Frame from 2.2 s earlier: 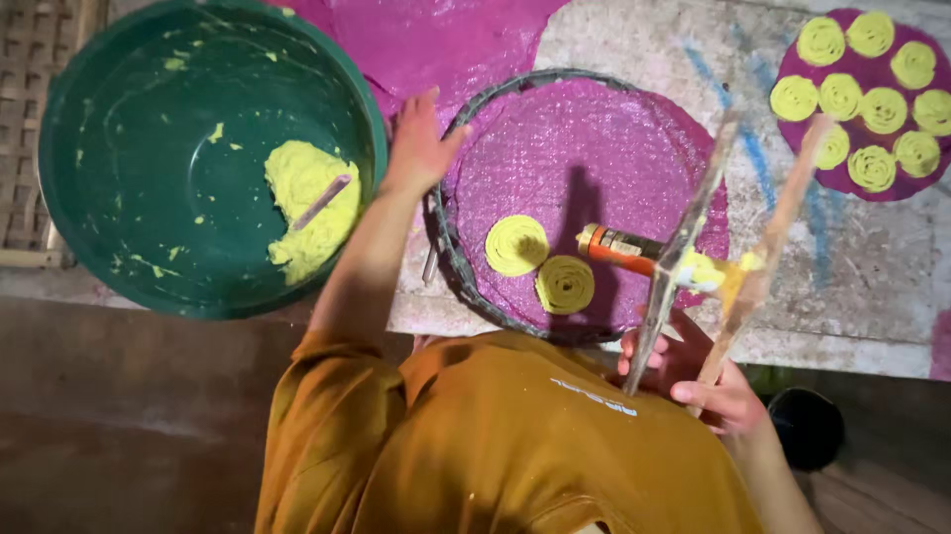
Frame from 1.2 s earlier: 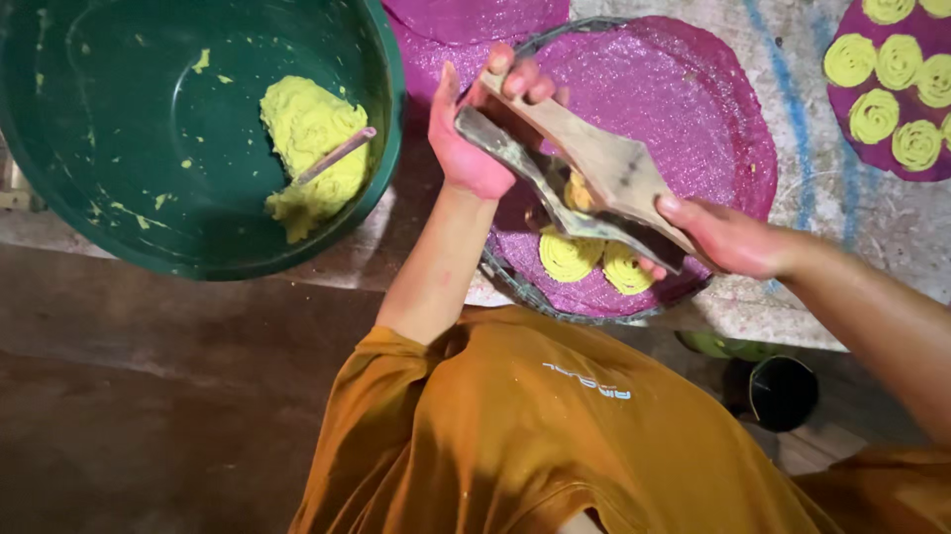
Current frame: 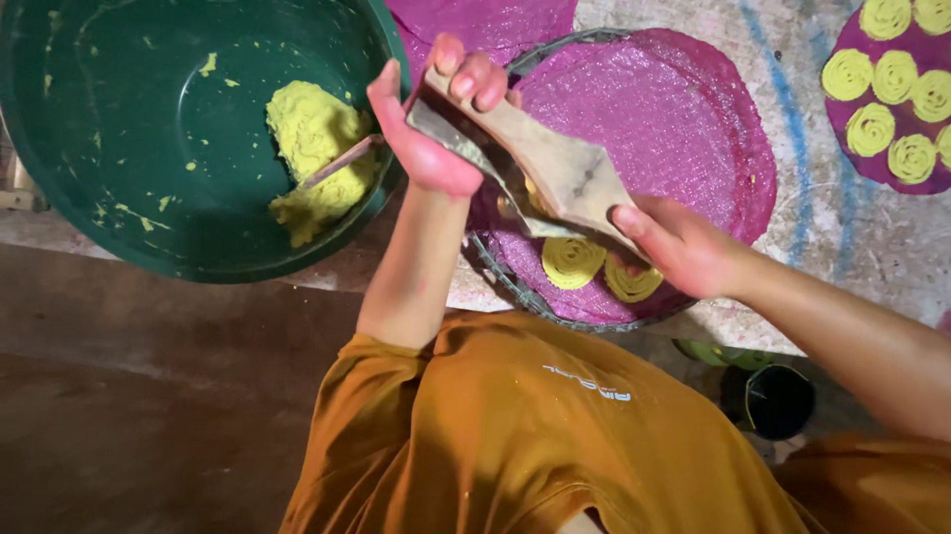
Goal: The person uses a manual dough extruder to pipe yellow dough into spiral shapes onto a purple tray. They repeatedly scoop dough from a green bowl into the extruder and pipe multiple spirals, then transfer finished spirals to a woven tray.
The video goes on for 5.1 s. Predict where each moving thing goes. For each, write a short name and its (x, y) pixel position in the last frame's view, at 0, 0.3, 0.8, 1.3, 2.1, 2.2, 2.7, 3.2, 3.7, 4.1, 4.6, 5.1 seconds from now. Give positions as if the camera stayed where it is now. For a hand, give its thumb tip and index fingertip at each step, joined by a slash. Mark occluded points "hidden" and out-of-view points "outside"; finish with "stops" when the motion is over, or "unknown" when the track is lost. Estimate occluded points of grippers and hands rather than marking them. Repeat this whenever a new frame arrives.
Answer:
wooden dough extruder: (547, 171) (599, 166) (569, 188) (551, 133) (649, 175) (651, 184) (664, 153) (710, 193) (722, 197) (730, 198) (720, 195) (727, 185)
left hand: (390, 65)/(442, 76) (447, 61)/(501, 67) (418, 85)/(471, 96) (411, 15)/(466, 27) (532, 40)/(597, 52) (529, 65)/(603, 75) (566, 189)/(572, 161) (567, 182)/(572, 164) (549, 179)/(549, 158) (494, 104)/(491, 81) (492, 221)/(468, 183) (346, 118)/(321, 79)
right hand: (622, 213)/(605, 228) (670, 199)/(662, 234) (644, 224)/(630, 260) (624, 175)/(622, 205) (724, 219)/(712, 261) (728, 238)/(709, 271) (713, 206)/(684, 231) (753, 261)/(690, 247) (755, 268)/(692, 255) (758, 268)/(696, 256) (756, 262)/(693, 252) (762, 259)/(695, 235)

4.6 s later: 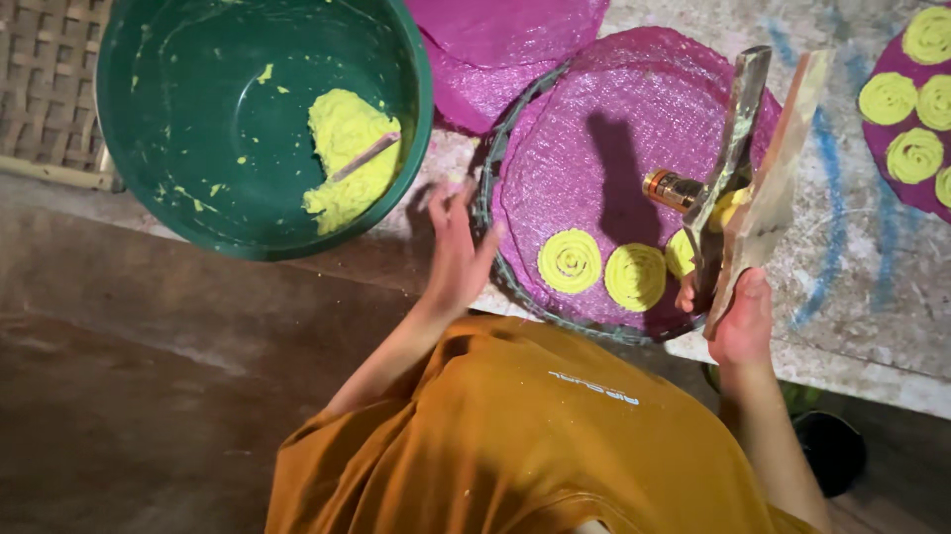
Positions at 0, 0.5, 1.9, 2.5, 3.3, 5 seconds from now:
wooden dough extruder: (731, 205) (735, 194) (561, 176) (559, 172) (573, 178) (544, 116)
round tray lined with purple mesh: (632, 185) (608, 187) stops
left hand: (496, 225)/(472, 187) (356, 124)/(334, 87) (421, 75)/(462, 100) (422, 70)/(464, 95) (444, 76)/(479, 102) unknown
right hand: (764, 275)/(703, 262) (768, 272)/(704, 245) (621, 195)/(622, 206) (625, 196)/(624, 213) (640, 198)/(644, 225) (619, 161)/(621, 193)

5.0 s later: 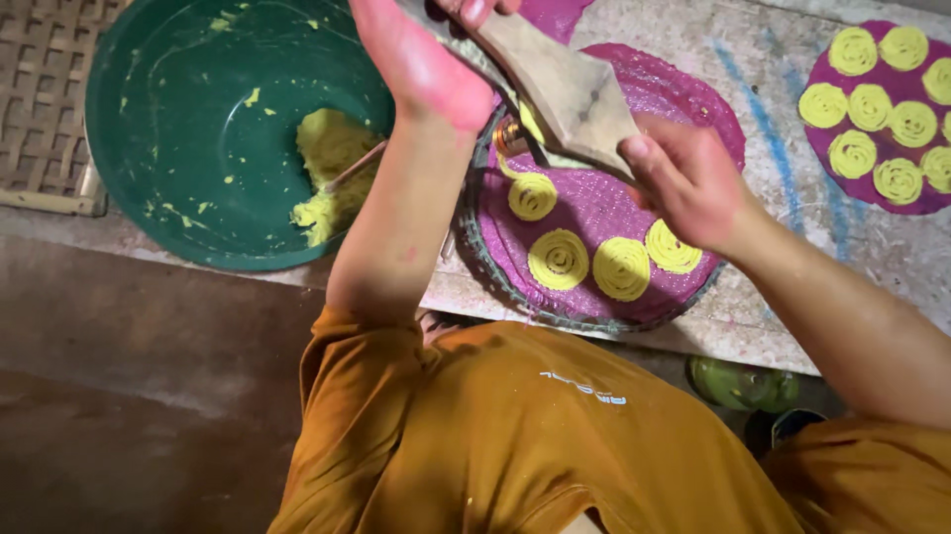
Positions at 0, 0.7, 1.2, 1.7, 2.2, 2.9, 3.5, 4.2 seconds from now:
wooden dough extruder: (557, 101) (598, 92) (560, 148) (740, 192) (791, 207) (769, 201) (787, 254) (761, 235)
right hand: (633, 138)/(632, 171) (667, 132)/(658, 162) (641, 199)/(627, 207) (771, 262)/(711, 249) (801, 275)/(738, 267) (792, 268)/(734, 255) (794, 317)/(739, 303) (779, 305)/(725, 290)

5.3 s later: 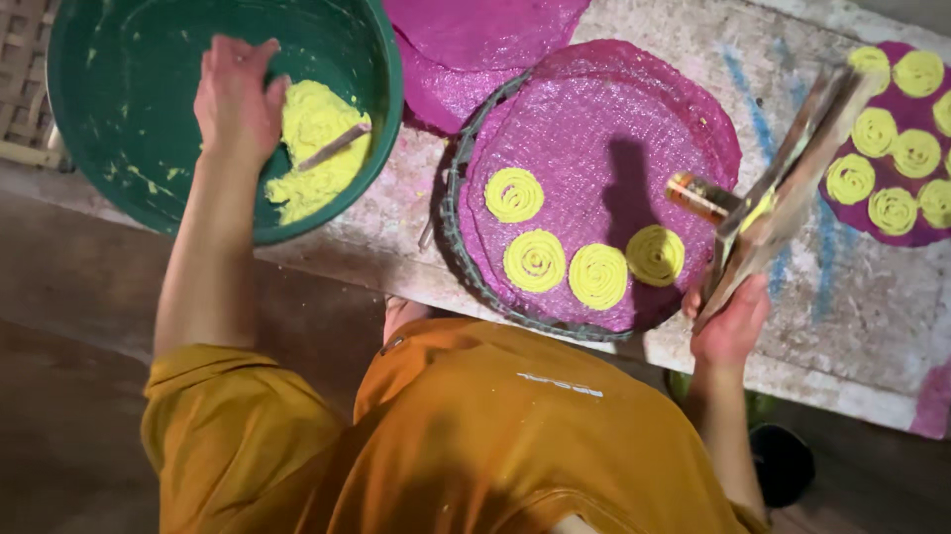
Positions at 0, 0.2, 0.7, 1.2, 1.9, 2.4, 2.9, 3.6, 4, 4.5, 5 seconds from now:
wooden dough extruder: (761, 205) (718, 177) (267, 161) (5, 376) (128, 190) (59, 138) (101, 155) (18, 169) (22, 167) (121, 168) (49, 145)
thin wooden spatula: (333, 148) (333, 148) (333, 148) (333, 148) (333, 148) (333, 148) (333, 148) (329, 210) (302, 222) (259, 154) (168, 162)
yellow dough spiral: (514, 194) (514, 194) (514, 194) (514, 194) (514, 203) (513, 209) (213, 177) hidden hidden hidden hidden
left hand: (282, 87)/(275, 47) (302, 143)/(289, 89) (256, 177)/(267, 119) (72, 322)/(87, 326) (83, 264)/(141, 280) (113, 186)/(89, 150) (124, 174)/(78, 113) (47, 169)/outside (49, 169)/outside (111, 168)/(62, 98) (99, 187)/(41, 111)
right hand: (765, 283)/(714, 270) (724, 256)/(672, 245) (356, 247)/(397, 212) (38, 373)/(128, 321) (278, 102)/(187, 73) (468, 213)/(468, 194) (179, 192)/(62, 172) (298, 212)/(296, 206) (284, 227)/(284, 223) (180, 151)/(219, 154) (154, 178)/(139, 164)

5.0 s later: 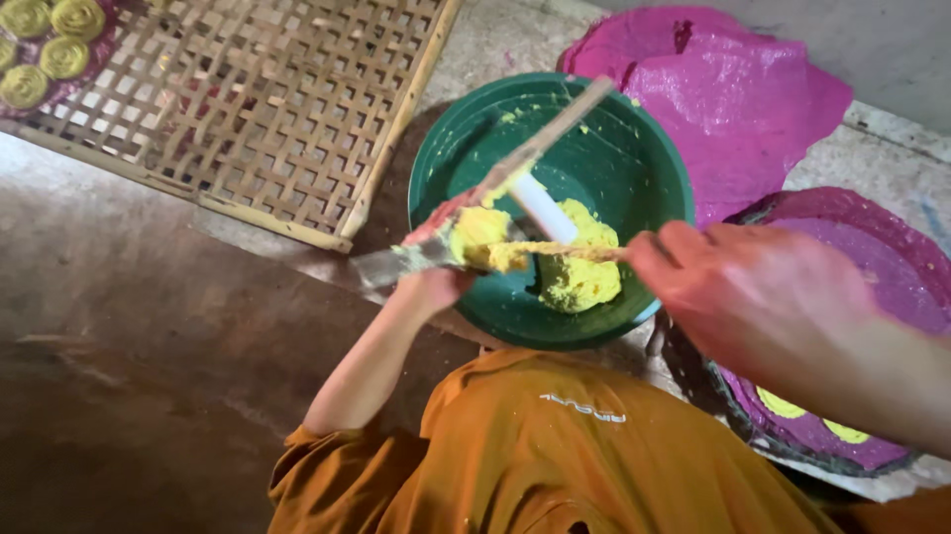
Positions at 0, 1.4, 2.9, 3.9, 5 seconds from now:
wooden dough extruder: (478, 220) (481, 197) (716, 281) (860, 320) (811, 313)
thin wooden spatula: (572, 251) (543, 237) (514, 252) stops
left hand: (494, 255)/(489, 196) (479, 200)/(476, 176) (637, 341)/(675, 306) (714, 297)/(729, 232) (728, 200)/(763, 197)
right hand: (675, 281)/(653, 265) (601, 264)/(601, 251) (874, 256)/(812, 160) outside/(841, 368) (884, 380)/(828, 410)

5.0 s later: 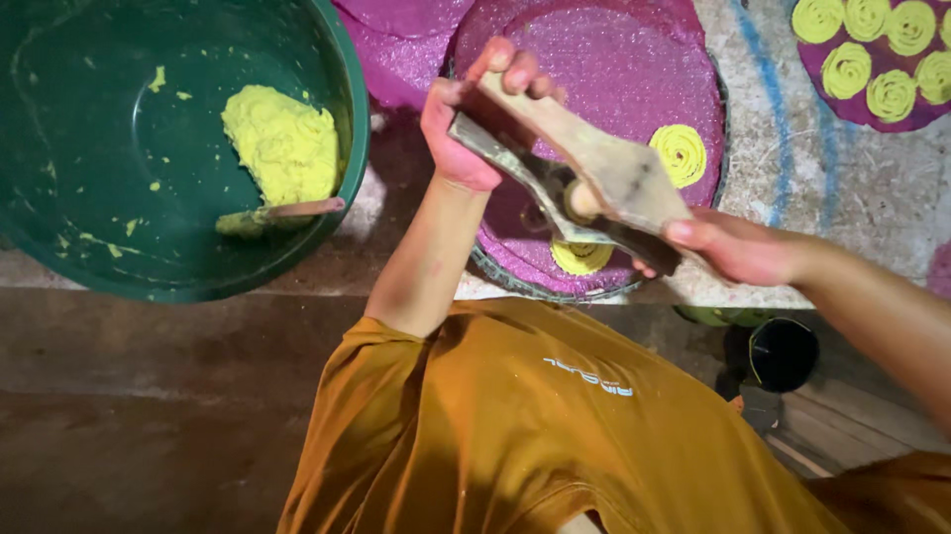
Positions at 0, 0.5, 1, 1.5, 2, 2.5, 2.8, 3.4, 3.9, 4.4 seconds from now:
wooden dough extruder: (594, 185) (582, 172) (606, 180) (570, 205) (562, 160) (623, 177) (655, 209) (748, 193) (695, 104) (813, 120)
left hand: (458, 82)/(494, 66) (448, 63)/(482, 64) (460, 68)/(503, 65) (425, 82)/(466, 81) (417, 20)/(466, 22) (484, 49)/(532, 45) (491, 46)/(552, 61) outside/(694, 36) outside (561, 170)/(551, 166)
right hand: (675, 225)/(641, 257) (660, 214)/(635, 238) (686, 220)/(659, 254) (648, 242)/(628, 285) (634, 206)/(616, 240) (703, 217)/(679, 257) (751, 258)/(697, 289) (855, 267)/(766, 281) (788, 161)/(719, 185) (901, 201)/(787, 162)

